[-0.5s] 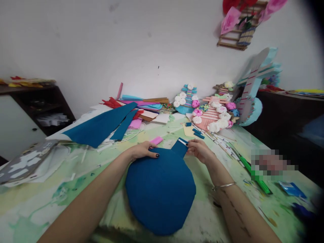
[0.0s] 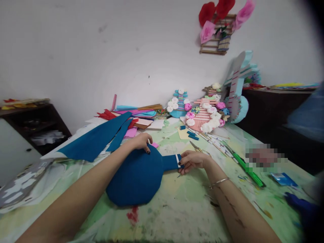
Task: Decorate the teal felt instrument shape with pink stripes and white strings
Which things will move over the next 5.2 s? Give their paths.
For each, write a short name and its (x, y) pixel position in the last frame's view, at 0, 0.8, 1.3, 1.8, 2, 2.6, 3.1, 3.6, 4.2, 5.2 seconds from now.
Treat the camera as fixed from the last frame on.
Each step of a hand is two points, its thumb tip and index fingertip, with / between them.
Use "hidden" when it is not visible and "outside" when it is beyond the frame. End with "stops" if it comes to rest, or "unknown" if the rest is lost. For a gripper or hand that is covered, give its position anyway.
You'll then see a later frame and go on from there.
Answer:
teal felt instrument shape: (138, 175) (135, 169) (133, 163) stops
small white strip: (178, 161) (176, 157) (171, 150) (172, 154) (177, 162) (175, 164) (175, 164) (177, 166) (175, 162) (179, 171)
blue hot glue gun: (303, 206) (303, 206) (303, 206) (303, 206) (303, 206) (303, 206) (303, 206) (303, 206) (322, 217) (218, 210)
left hand: (149, 154)/(153, 145) (177, 163)/(177, 155) (170, 153)/(175, 144) (168, 156)/(178, 151) (175, 162)/(179, 163) (170, 163)/(178, 165) (171, 166)/(179, 161) (175, 167)/(179, 161) (174, 169)/(177, 156) (175, 178)/(184, 164)
right hand: (180, 165)/(178, 166) (179, 161)/(177, 161) (175, 158)/(175, 156) (184, 147)/(181, 147) (181, 163)/(179, 158) (181, 165)/(179, 163) (180, 165)/(178, 161) (206, 169)/(201, 167) (307, 218)/outside (211, 216)/(199, 219)

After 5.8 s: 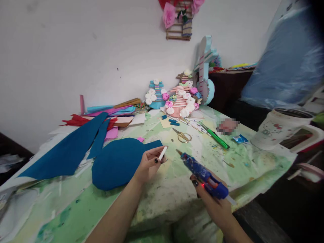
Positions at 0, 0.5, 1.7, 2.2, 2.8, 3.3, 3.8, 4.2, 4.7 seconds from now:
small white strip: (163, 153) (165, 154) (166, 157) (167, 158) (167, 158) (168, 160) stops
blue hot glue gun: (204, 176) (274, 189) (228, 192) (215, 188) (201, 183) (202, 177) (203, 174) stops
left hand: (159, 160)/(166, 147) (161, 159)/(168, 148) (163, 162)/(170, 150) (163, 165)/(170, 151) (163, 165)/(171, 152) (164, 167)/(171, 153) stops
right hand: (195, 182)/(195, 182) (267, 193)/(270, 193) (218, 199)/(217, 195) unknown

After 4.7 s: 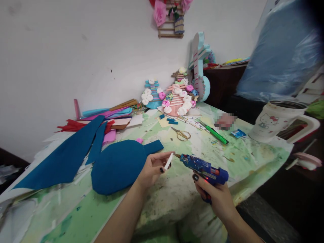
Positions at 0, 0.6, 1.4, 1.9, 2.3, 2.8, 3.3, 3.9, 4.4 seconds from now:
blue hot glue gun: (204, 171) (204, 177) (202, 181) (203, 178) (204, 175) (205, 174) (200, 173) (200, 171) (196, 174)
right hand: (194, 175)/(202, 190) (193, 183)/(199, 198) (192, 186)/(201, 200) (192, 186)/(194, 194) (194, 179)/(201, 193) (195, 179)/(196, 188) (192, 177)/(190, 181) (193, 175)/(191, 182) (189, 179)/(188, 186)

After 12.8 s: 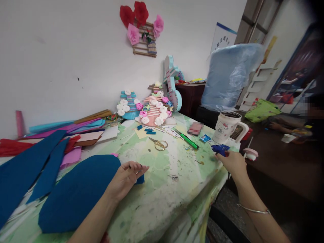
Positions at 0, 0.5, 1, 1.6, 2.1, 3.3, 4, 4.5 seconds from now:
teal felt instrument shape: (82, 190) (82, 190) (82, 190) (79, 190) (79, 189) (95, 188) (76, 150) (93, 152)
small white strip: hidden (136, 176) (136, 176) (134, 176) (134, 172) (140, 161) (72, 120) (92, 130)
blue hot glue gun: (221, 149) (211, 151) (201, 152) stops
left hand: (137, 166)/(134, 170) (133, 166)/(130, 169) (132, 159)/(133, 163) (130, 159)/(133, 163) (90, 169)/(96, 172) (83, 168)/(79, 165) (64, 169)/(54, 166) (77, 167)/(68, 166)
right hand: (218, 154)/(224, 157) (208, 150)/(214, 157) (150, 170)/(153, 165) (133, 182)/(137, 165) (135, 166)/(137, 164) (138, 145)/(139, 146) (145, 137)/(147, 142) (140, 142)/(143, 146)

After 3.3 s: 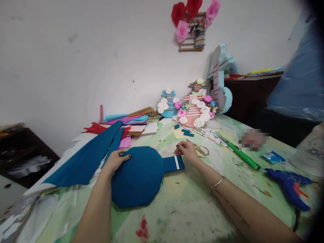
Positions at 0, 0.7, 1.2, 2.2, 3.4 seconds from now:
teal felt instrument shape: (139, 175) (129, 139) (139, 143) (145, 143) (145, 143)
small white strip: (177, 163) (129, 115) (140, 124) (132, 131) (132, 131)
folded pink paper strip: (158, 152) (158, 152) (158, 152) (156, 163) (170, 154)
left hand: (132, 154)/(129, 151) (120, 151)/(116, 147) (128, 152)/(122, 150) (157, 171)/(152, 170) (143, 147)/(146, 145)
right hand: (177, 145)/(178, 147) (185, 139)/(186, 144) (180, 143)/(182, 148) (175, 150)/(177, 154) (176, 152)/(177, 150)

